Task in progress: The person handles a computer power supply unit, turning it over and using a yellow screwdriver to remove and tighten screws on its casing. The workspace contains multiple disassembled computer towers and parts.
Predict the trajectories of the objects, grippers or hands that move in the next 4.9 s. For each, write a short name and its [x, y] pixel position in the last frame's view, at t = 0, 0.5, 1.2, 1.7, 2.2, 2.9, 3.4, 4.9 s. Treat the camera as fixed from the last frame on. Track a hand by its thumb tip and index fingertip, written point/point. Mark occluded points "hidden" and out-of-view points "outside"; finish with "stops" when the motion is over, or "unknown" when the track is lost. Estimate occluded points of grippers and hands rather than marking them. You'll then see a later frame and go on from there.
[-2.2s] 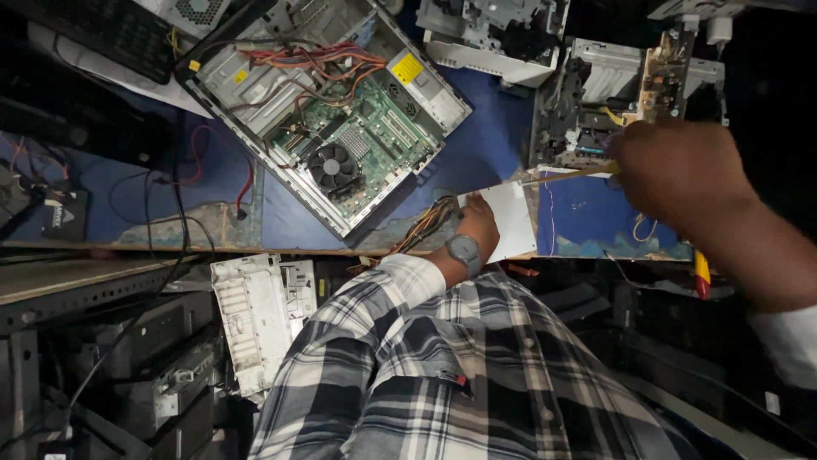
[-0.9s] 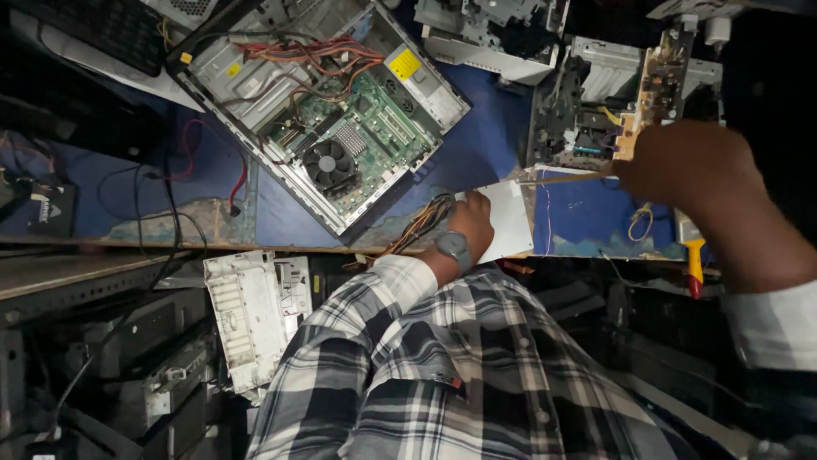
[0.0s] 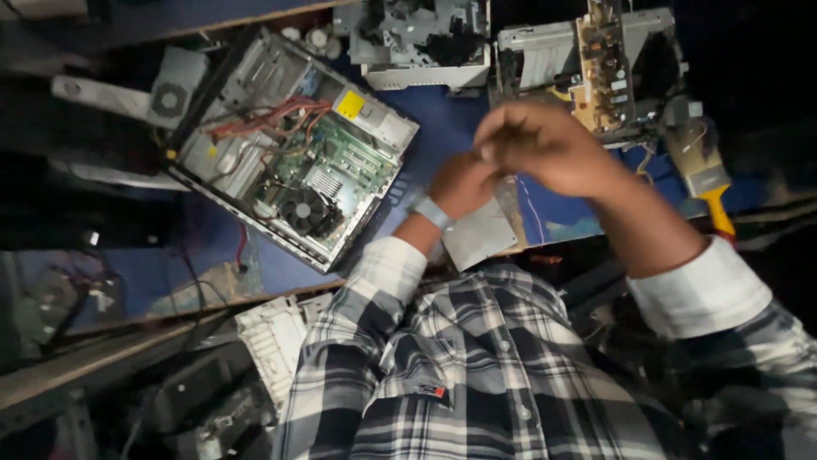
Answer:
yellow screwdriver: [500, 143] [514, 151] [491, 145] [489, 144] [455, 162] [385, 246] [421, 224] [574, 220]
left hand: [498, 176]/[505, 169] [489, 175]/[493, 166] [483, 162]/[487, 159] [478, 171]/[480, 171] [467, 177]/[475, 169] [401, 257]/[399, 240] [428, 261]/[421, 246] [462, 241]/[459, 234]
right hand: [486, 154]/[473, 143] [495, 144]/[534, 129] [527, 154]/[507, 122] [511, 168]/[506, 120] [521, 170]/[538, 131] [552, 210]/[560, 205] [547, 192]/[548, 189] [601, 220]/[600, 210]

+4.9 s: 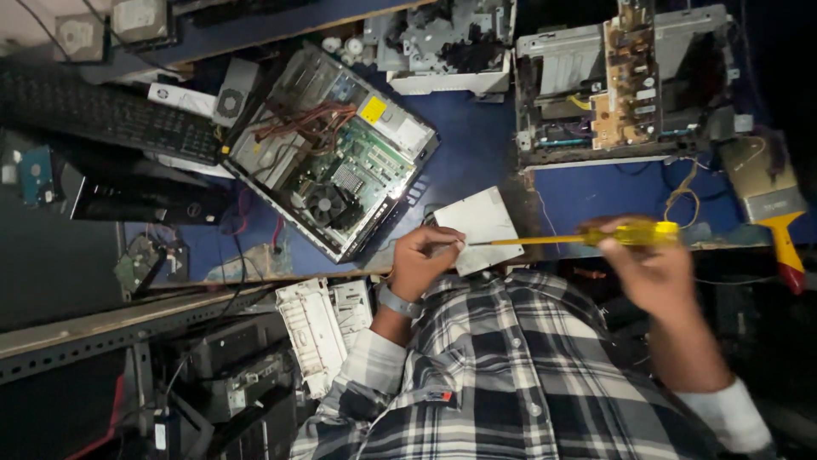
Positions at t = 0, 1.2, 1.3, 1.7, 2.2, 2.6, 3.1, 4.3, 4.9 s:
yellow screwdriver: [574, 238] [611, 249] [611, 249] [611, 242] [604, 236] [598, 276] [574, 320] [566, 313] [559, 276]
left hand: [460, 247]/[457, 240] [438, 229]/[441, 221] [439, 230]/[441, 221] [440, 228]/[441, 221] [441, 226]/[440, 220] [462, 229]/[462, 222] [510, 254]/[517, 248] [510, 259]/[516, 252] [505, 249]/[504, 229]
right hand: [604, 241]/[604, 230] [663, 256]/[660, 255] [665, 256]/[661, 255] [668, 246]/[662, 244] [662, 238]/[658, 246] [619, 295]/[641, 284] [575, 363]/[590, 336] [562, 346]/[576, 322] [538, 278]/[579, 281]

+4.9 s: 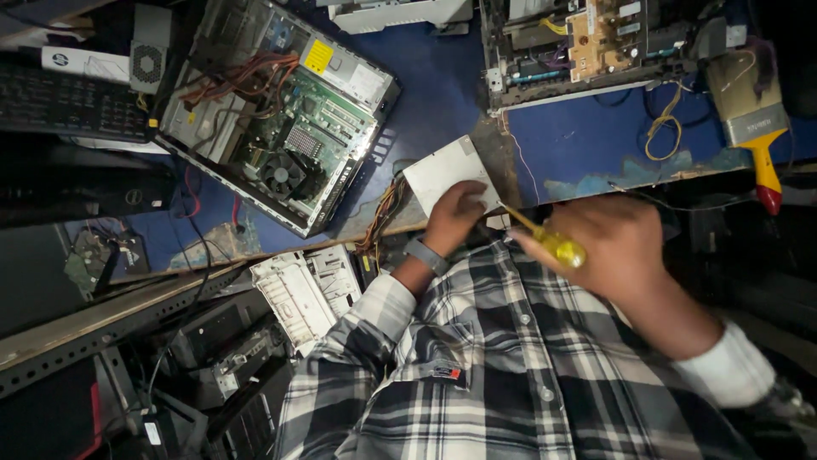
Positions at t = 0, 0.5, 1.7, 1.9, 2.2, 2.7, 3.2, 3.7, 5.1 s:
yellow screwdriver: [541, 234] [537, 203] [533, 206] [534, 202] [534, 202] [547, 201] [543, 206] [549, 208] [542, 217]
left hand: [483, 202]/[480, 179] [518, 209]/[518, 204] [520, 202]/[543, 192] [524, 198]/[539, 188] [533, 211]/[538, 191] [529, 211]/[534, 188] [529, 212]/[533, 195] [528, 215]/[535, 198] [529, 219]/[536, 201]
right hand: [519, 238]/[562, 237] [528, 229]/[533, 185] [527, 193]/[562, 211] [524, 222]/[555, 223] [526, 191]/[580, 217] [517, 210]/[561, 217] [526, 203]/[585, 223] [527, 196]/[568, 218] [534, 199]/[590, 227]

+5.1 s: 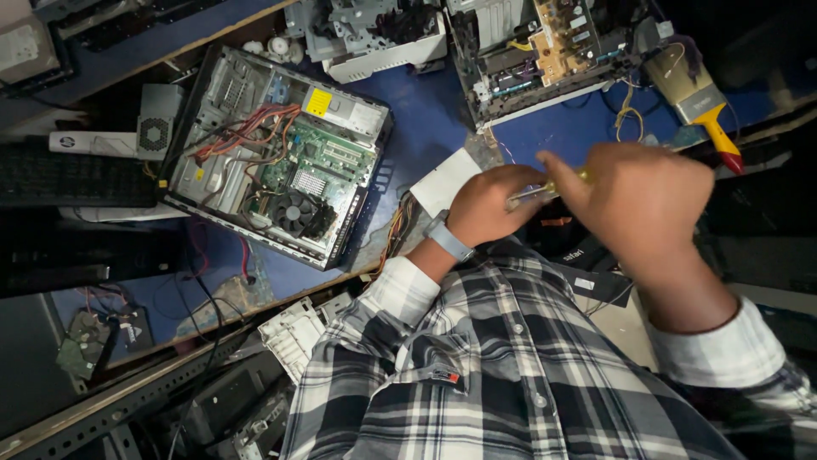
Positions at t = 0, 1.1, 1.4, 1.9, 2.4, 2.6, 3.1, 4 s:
yellow screwdriver: [555, 187] [564, 193] [566, 193] [558, 185] [546, 182] [558, 171] [552, 172] [504, 162]
left hand: [541, 198]/[544, 181] [537, 211]/[534, 194] [545, 211]/[534, 196] [534, 198]/[529, 192] [527, 199]/[541, 180] [536, 198]/[542, 181] [532, 198]/[542, 177] [501, 177]/[503, 166]
right hand: [548, 164]/[604, 178] [540, 185]/[587, 198] [533, 192]/[582, 200] [539, 195]/[579, 187] [534, 199]/[558, 154] [542, 181]/[583, 179] [544, 182]/[567, 159] [542, 182]/[560, 136]

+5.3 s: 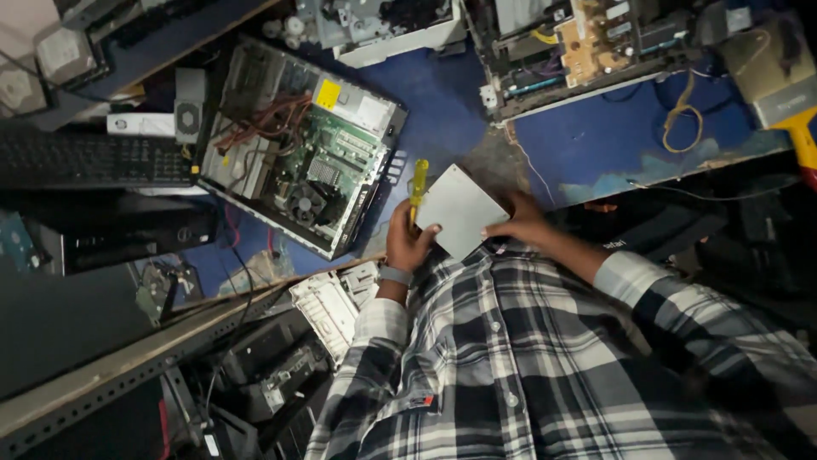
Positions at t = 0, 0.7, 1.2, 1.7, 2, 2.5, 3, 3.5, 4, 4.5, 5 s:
yellow screwdriver: [416, 198] [396, 229] [408, 226] [420, 213] [438, 225] [453, 252] [457, 239] [448, 245] [426, 207] [397, 232] [397, 229]
grey power supply unit with cables: [461, 212] [451, 236] [464, 217] [477, 212] [477, 215] [476, 216] [466, 192] [462, 193] [458, 194] [439, 209] [440, 208]
left hand: [439, 226]/[416, 200] [436, 269]/[400, 229] [440, 271]/[417, 230] [453, 246]/[428, 213] [460, 253]/[438, 227] [467, 254]/[450, 247] [466, 242]/[455, 231] [455, 245]/[442, 239] [456, 225]/[429, 220] [423, 246]/[409, 237] [425, 245]/[411, 238]
right hand: [483, 232]/[494, 192] [490, 255]/[469, 195] [527, 223]/[492, 199] [536, 203]/[520, 190] [524, 190]/[502, 176] [516, 171]/[511, 168] [503, 150]/[503, 151] [577, 178]/[575, 178] [500, 228]/[502, 194] [471, 275]/[448, 229] [477, 267]/[456, 222]

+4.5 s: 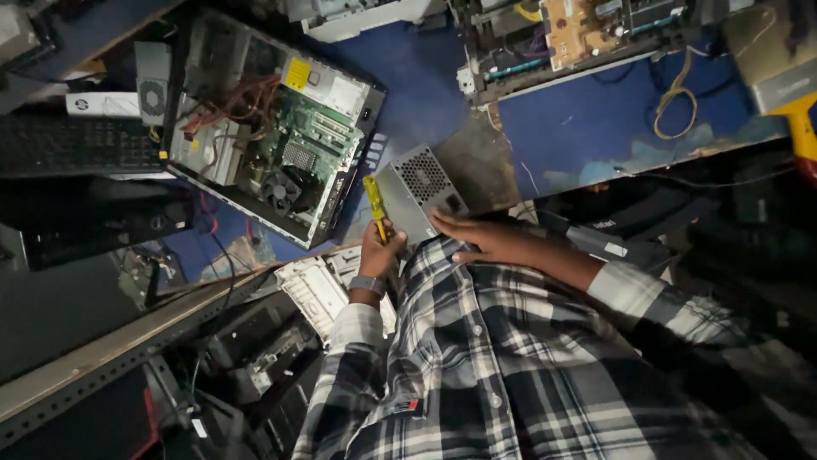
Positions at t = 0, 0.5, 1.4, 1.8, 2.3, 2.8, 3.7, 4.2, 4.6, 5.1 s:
yellow screwdriver: [379, 217] [379, 214] [418, 212] [421, 222] [434, 215] [445, 207] [444, 219] [511, 201] [497, 207] [491, 217]
grey power supply unit with cables: [420, 195] [421, 194] [439, 180] [436, 184] [434, 185] [427, 188] stops
left hand: [406, 231]/[392, 222] [408, 231]/[393, 223] [430, 215]/[420, 211] [438, 229]/[448, 206] [456, 222]/[458, 200] [468, 220]/[478, 203] [460, 253]/[459, 247] [399, 206]/[400, 194] [396, 185]/[400, 175] [383, 171]/[390, 163]
right hand: [452, 264]/[428, 217] [458, 256]/[437, 211] [569, 125]/[571, 100] [561, 118]/[565, 108] [566, 109]/[572, 100] [512, 190]/[513, 200] [493, 260]/[505, 253] [555, 249]/[559, 254] [543, 257]/[550, 266] [536, 264]/[547, 273]

